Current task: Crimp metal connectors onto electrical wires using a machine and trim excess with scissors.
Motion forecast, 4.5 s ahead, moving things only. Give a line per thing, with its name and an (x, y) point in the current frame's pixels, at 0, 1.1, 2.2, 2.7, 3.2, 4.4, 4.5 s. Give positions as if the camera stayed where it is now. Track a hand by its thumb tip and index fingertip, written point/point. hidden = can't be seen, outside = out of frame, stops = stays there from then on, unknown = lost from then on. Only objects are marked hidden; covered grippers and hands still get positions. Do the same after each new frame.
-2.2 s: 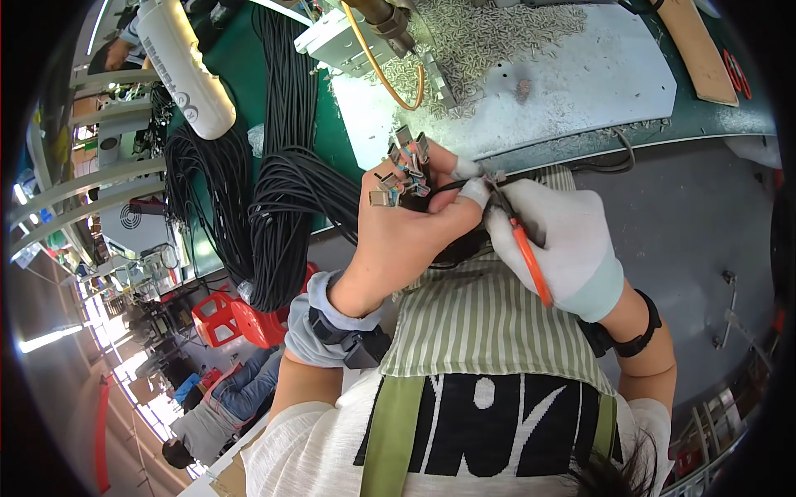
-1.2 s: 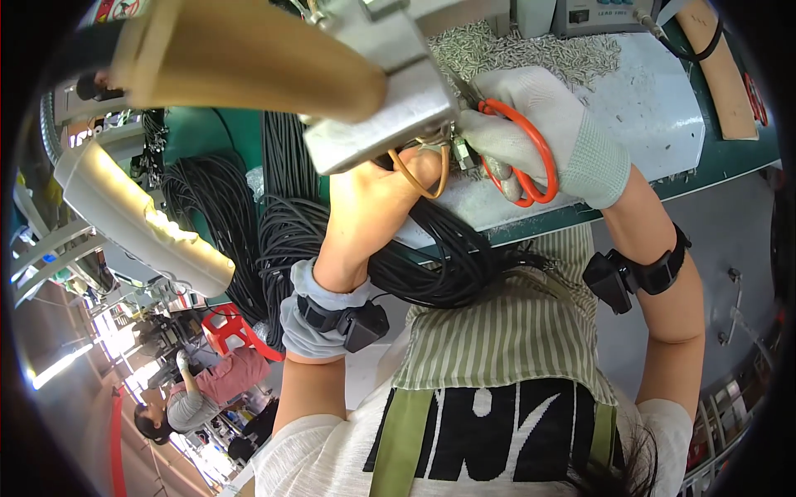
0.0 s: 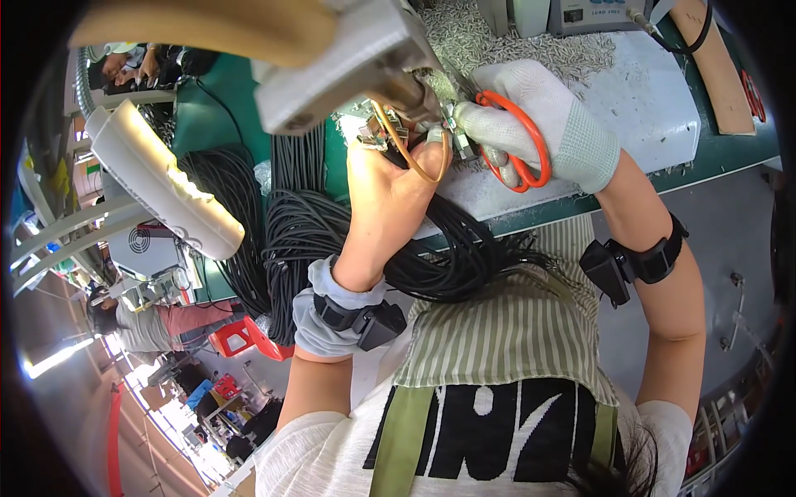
red-handled scissors: (500, 127) (569, 224) (558, 291) (561, 288) (590, 325) (554, 301) (553, 298)
bundle of black cables with metal connectors: (388, 139) (363, 238) (401, 297) (470, 292) (486, 351) (453, 257) (453, 256)
left hand: (444, 142)/(440, 132) (406, 230)/(416, 215) (472, 288)/(469, 269) (508, 299)/(515, 278) (503, 312)/(523, 309) (511, 263)/(491, 245) (508, 260)/(493, 243)
right hand: (459, 121)/(488, 143) (539, 209)/(548, 233) (520, 289)/(536, 307) (530, 280)/(542, 252) (559, 309)/(562, 316) (546, 274)/(562, 268) (546, 271)/(562, 266)

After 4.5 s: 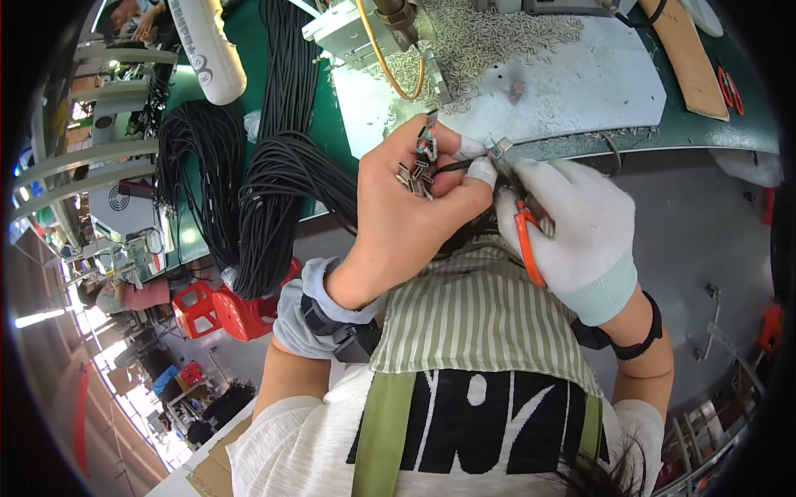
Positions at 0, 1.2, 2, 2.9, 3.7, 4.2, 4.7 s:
red-handled scissors: (524, 219) (475, 71) (488, 82) (554, 222) (533, 226) (516, 210) (529, 137)
bundle of black cables with metal connectors: (425, 171) (378, 79) (364, 88) (430, 251) (413, 175) (415, 168) (357, 106)
left hand: (478, 179)/(463, 161) (419, 86)/(408, 78) (394, 80)/(396, 73) (476, 233)/(485, 198) (475, 175)/(459, 155) (468, 170)/(458, 152) (397, 100)/(391, 97)
right hand: (515, 191)/(531, 185) (442, 63)/(460, 85) (480, 68)/(495, 87) (514, 223)/(520, 236) (501, 219)/(513, 203) (504, 189)/(499, 167) (499, 121)/(520, 148)

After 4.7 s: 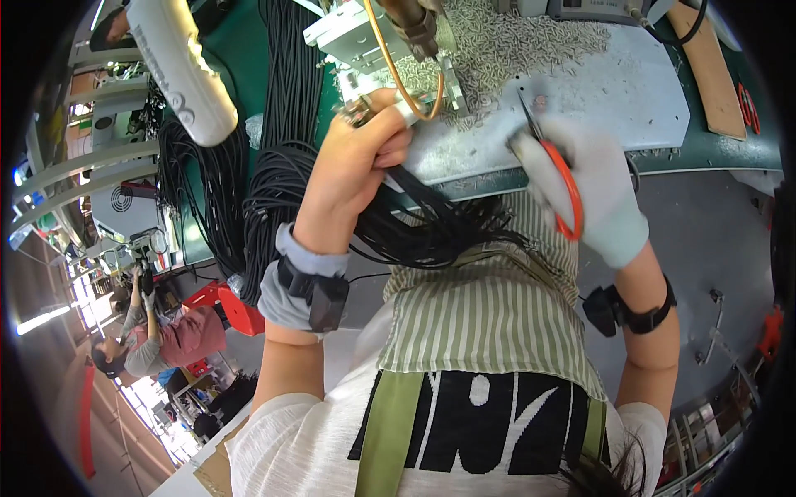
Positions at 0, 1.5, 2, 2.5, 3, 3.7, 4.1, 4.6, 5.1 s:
red-handled scissors: (552, 162) (496, 86) (496, 87) (499, 88) (526, 188) (500, 258) (550, 259) (627, 219) (529, 237)
bundle of black cables with metal connectors: (367, 118) (389, 97) (393, 95) (396, 103) (370, 176) (386, 229) (377, 211) (402, 228) (420, 264)
left hand: (410, 112)/(404, 108) (431, 104)/(423, 93) (440, 98)/(429, 81) (442, 104)/(433, 82) (415, 162)/(400, 148) (429, 200)/(411, 193) (423, 193)/(406, 180) (446, 218)/(461, 208) (460, 245)/(460, 215)
right hand: (522, 144)/(541, 171) (458, 76)/(483, 101) (462, 81)/(471, 96) (462, 90)/(467, 91) (511, 163)/(498, 181) (484, 242)/(474, 283) (506, 224)/(505, 248) (601, 195)/(613, 185) (489, 209)/(513, 225)

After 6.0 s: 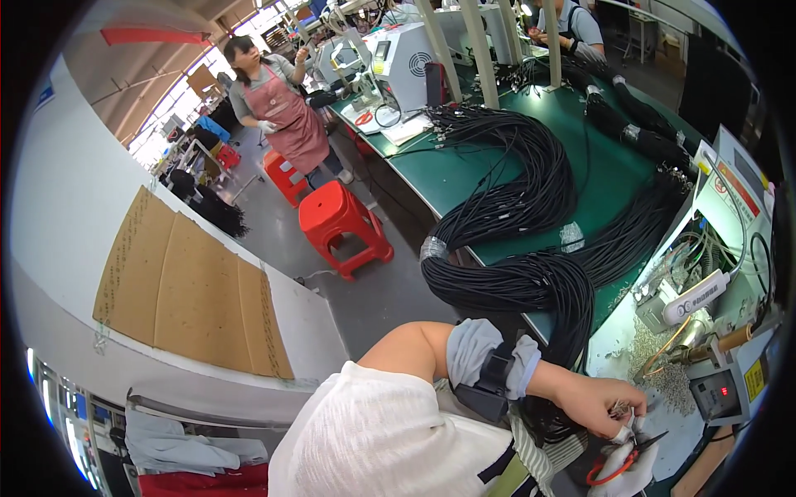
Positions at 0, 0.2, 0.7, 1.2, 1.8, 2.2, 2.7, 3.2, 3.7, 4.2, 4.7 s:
red-handled scissors: (622, 460) (630, 455) (625, 449) (622, 466) (621, 440) (608, 449) (656, 386) (655, 384) (654, 385) (640, 419) (621, 459)
bundle of black cables with metal connectors: (618, 410) (627, 404) (632, 409) (628, 431) (614, 391) (600, 369) (636, 332) (631, 332) (606, 378) (627, 348) (623, 436)
left hand: (623, 434)/(627, 425) (626, 427)/(633, 411) (630, 426)/(637, 408) (629, 437)/(651, 421) (622, 410)/(630, 400) (607, 388)/(615, 382) (639, 356)/(639, 352) (637, 358)/(636, 350) (643, 367)/(648, 355) (637, 347)/(639, 353) (612, 451)/(646, 433)
right hand: (635, 441)/(639, 426) (634, 439)/(656, 424) (627, 443)/(654, 413) (635, 437)/(631, 435) (626, 428)/(639, 422) (614, 431)/(612, 433) (659, 368)/(649, 381) (658, 366)/(647, 381) (656, 366)/(646, 382) (654, 401)/(653, 394) (635, 443)/(646, 425)

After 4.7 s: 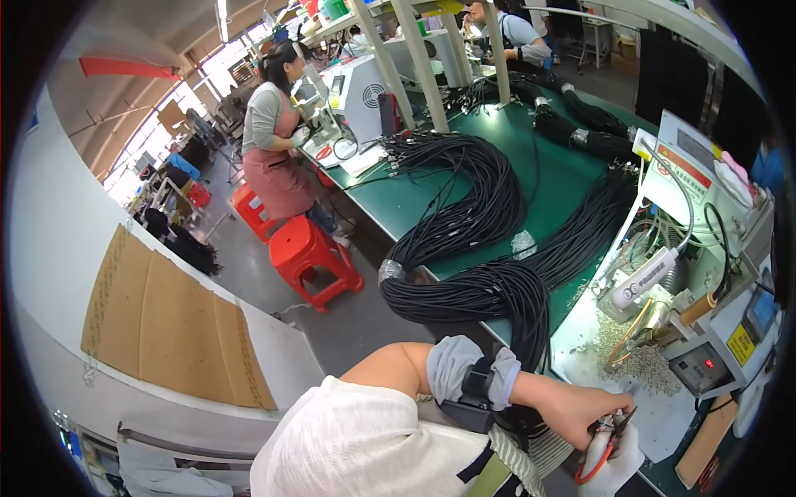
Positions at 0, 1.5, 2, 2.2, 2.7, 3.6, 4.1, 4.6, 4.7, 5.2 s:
red-handled scissors: (602, 447) (607, 452) (601, 457) (594, 450) (589, 442) (588, 449) (590, 436) (584, 436) stops
bundle of black cables with metal connectors: (599, 425) (592, 405) (603, 409) (576, 404) (571, 389) (573, 385) (577, 382) stops
left hand: (590, 441)/(624, 418) (600, 426)/(607, 419) (606, 423)/(616, 405) (588, 415)/(608, 399) (587, 410)/(592, 398) stops
right hand: (613, 430)/(623, 410) (616, 431)/(628, 420) (607, 439)/(612, 432) (594, 429)/(598, 423) (590, 426)/(601, 418) (583, 437)/(593, 430) (589, 420)/(599, 414) (585, 420)/(593, 416) (585, 422)/(593, 419) (580, 424)/(579, 430)

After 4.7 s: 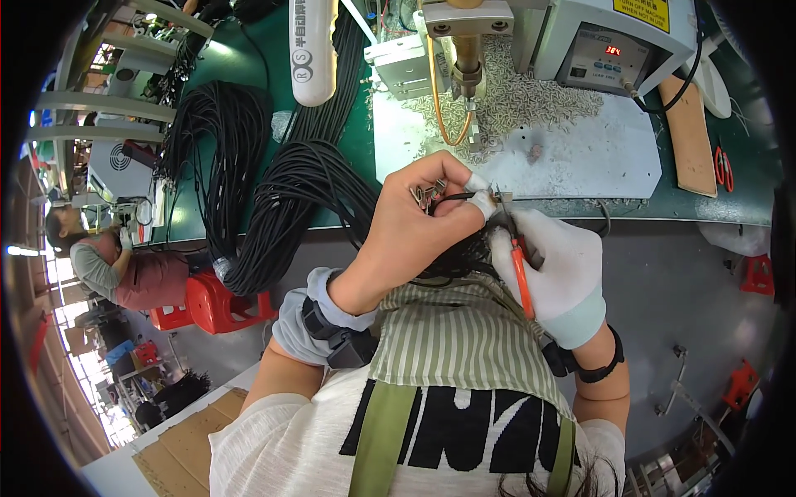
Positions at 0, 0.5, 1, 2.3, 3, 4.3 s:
red-handled scissors: (517, 252) (525, 252) (535, 244) (508, 138) (611, 215) (545, 264)
bundle of black cables with metal connectors: (433, 196) (439, 198) (400, 174) (423, 117) (469, 195) (458, 216)
left hand: (480, 207)/(473, 195) (485, 213)/(479, 200) (444, 178)/(447, 171) (464, 127)/(456, 121) (484, 204)/(480, 185) (506, 230)/(505, 214)
right hand: (499, 235)/(507, 222) (496, 241)/(507, 244) (509, 218)/(519, 234) (483, 118)/(491, 142) (601, 193)/(600, 182) (519, 239)/(528, 217)

